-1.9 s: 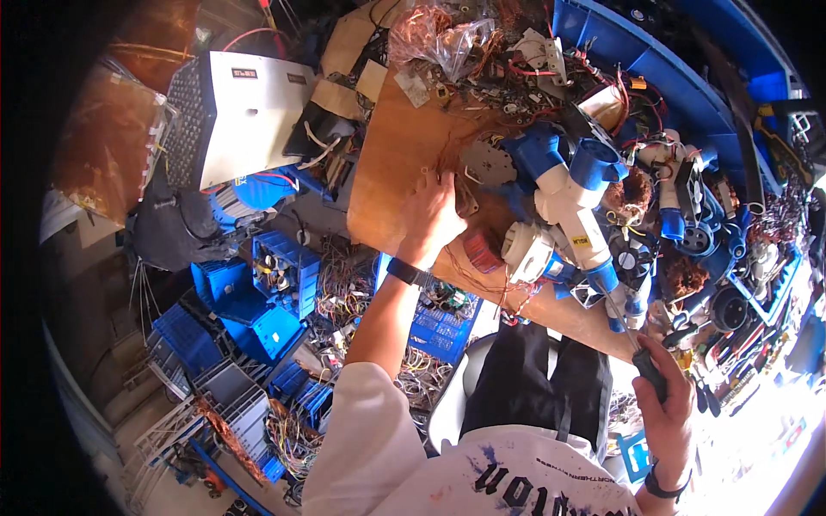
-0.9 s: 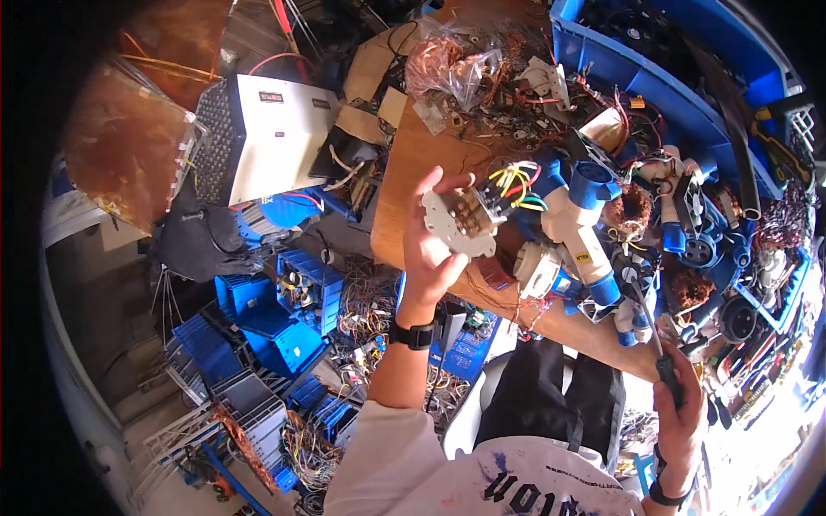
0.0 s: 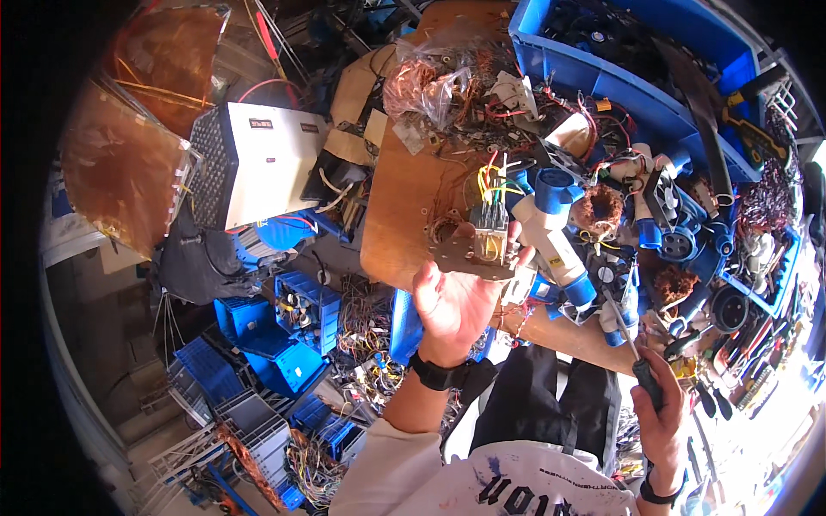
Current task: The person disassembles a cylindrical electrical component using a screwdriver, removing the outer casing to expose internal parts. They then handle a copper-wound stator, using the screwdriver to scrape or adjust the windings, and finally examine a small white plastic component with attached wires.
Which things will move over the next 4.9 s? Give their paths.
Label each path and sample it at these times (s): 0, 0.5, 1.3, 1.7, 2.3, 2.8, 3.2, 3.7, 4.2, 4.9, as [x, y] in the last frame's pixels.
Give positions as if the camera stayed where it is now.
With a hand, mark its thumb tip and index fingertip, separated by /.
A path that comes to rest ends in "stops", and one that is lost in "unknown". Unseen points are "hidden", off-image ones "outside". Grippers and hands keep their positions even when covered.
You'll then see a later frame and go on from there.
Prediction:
rotary switch with white plate and colored wires: [484, 240] [509, 267] outside outside [465, 347] [545, 317] [597, 363] [592, 341] [560, 357] [624, 364]
green-handled screwdriver: [639, 365] [644, 370] [724, 507] hidden [751, 421] [729, 348] [699, 326] stops
green-handled screwdriver: [676, 347] [676, 347] [676, 347] [676, 347] [676, 347] [676, 347] [676, 347] [676, 347] [667, 348] [733, 392]
left hand: [424, 261]/[475, 215] [432, 276]/[509, 211] outside outside [384, 415]/[513, 309] [553, 343]/[598, 313] [632, 408]/[651, 349] [641, 378]/[645, 315] [596, 395]/[621, 314] [638, 453]/[702, 348]
right hand: [638, 389]/[646, 354] [640, 396]/[655, 356] outside/[736, 498] unknown

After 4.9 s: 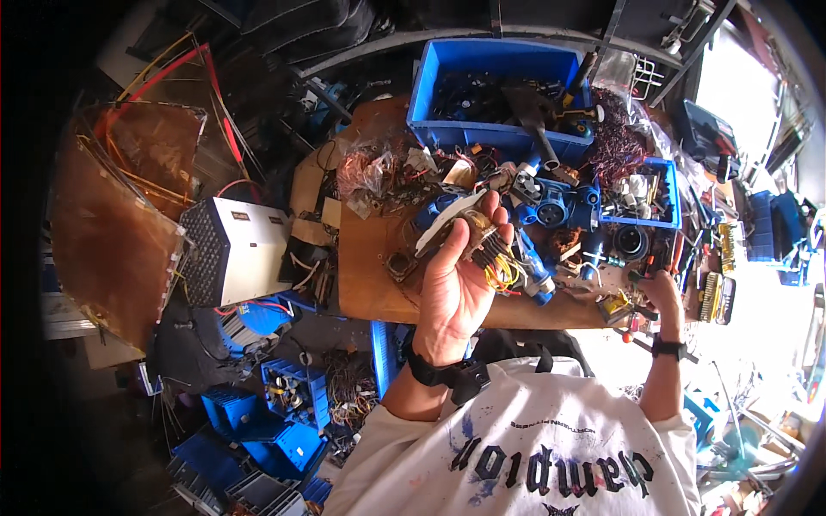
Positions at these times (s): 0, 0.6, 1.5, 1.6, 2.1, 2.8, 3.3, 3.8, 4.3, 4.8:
rotary switch with white plate and colored wires: [474, 235] [494, 236] [527, 245] [528, 245] [518, 230] [515, 240] [504, 242] [506, 245] [509, 244] [514, 247]
green-handled screwdriver: [643, 279] [699, 313] [671, 429] [672, 425] [668, 441] [621, 404] [612, 377] [614, 369] [616, 366] [627, 383]
left hand: [454, 221]/[478, 198] [486, 232]/[500, 194] [534, 239]/[542, 206] [537, 239]/[546, 207] [527, 228]/[531, 191] [515, 233]/[514, 187] [500, 242]/[503, 185] [500, 243]/[507, 187] [502, 245]/[506, 185] [512, 247]/[517, 188]
right hand: [640, 282]/[647, 289] [731, 365]/[738, 301] [671, 418]/[719, 332] [670, 412]/[719, 330] [648, 395]/[693, 336] [666, 404]/[665, 331] [635, 381]/[656, 310] [637, 389]/[653, 324] [641, 390]/[657, 321] [654, 398]/[662, 322]

